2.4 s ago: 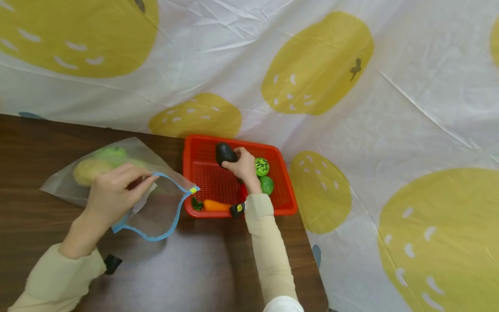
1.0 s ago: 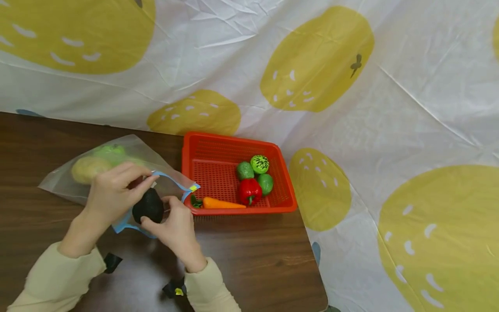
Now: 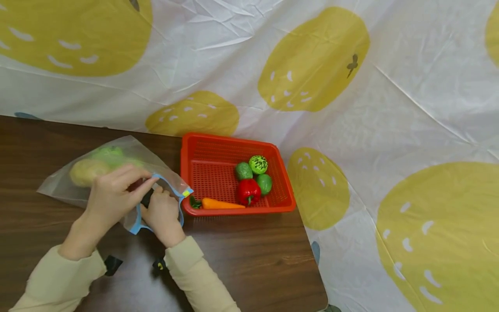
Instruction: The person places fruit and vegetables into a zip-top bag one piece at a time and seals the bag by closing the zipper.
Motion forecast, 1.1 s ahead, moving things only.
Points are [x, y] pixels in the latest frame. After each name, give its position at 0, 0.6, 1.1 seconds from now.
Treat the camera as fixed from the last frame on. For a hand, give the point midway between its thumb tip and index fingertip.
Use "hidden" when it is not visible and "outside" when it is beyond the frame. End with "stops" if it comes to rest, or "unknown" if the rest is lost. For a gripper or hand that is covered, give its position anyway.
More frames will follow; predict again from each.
right hand: [153, 194] [170, 206] unknown

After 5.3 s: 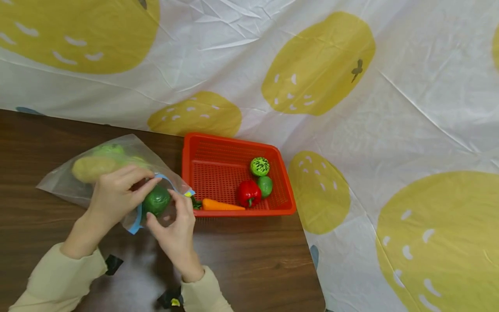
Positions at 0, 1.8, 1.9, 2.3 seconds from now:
green avocado: [156, 200] [92, 188] hidden hidden

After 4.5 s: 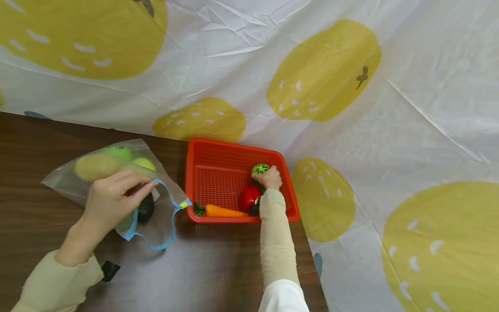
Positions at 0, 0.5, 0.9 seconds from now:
right hand: [257, 172] [262, 163] [257, 163]

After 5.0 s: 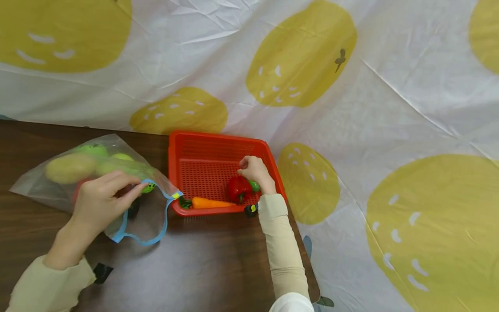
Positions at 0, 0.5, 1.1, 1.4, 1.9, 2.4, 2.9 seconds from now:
green lime: [255, 185] [255, 185] [254, 182] [254, 182] [255, 182] [254, 177] [239, 161]
right hand: [236, 167] [236, 174] [250, 174] [249, 173] [248, 176] [247, 170] [238, 160]

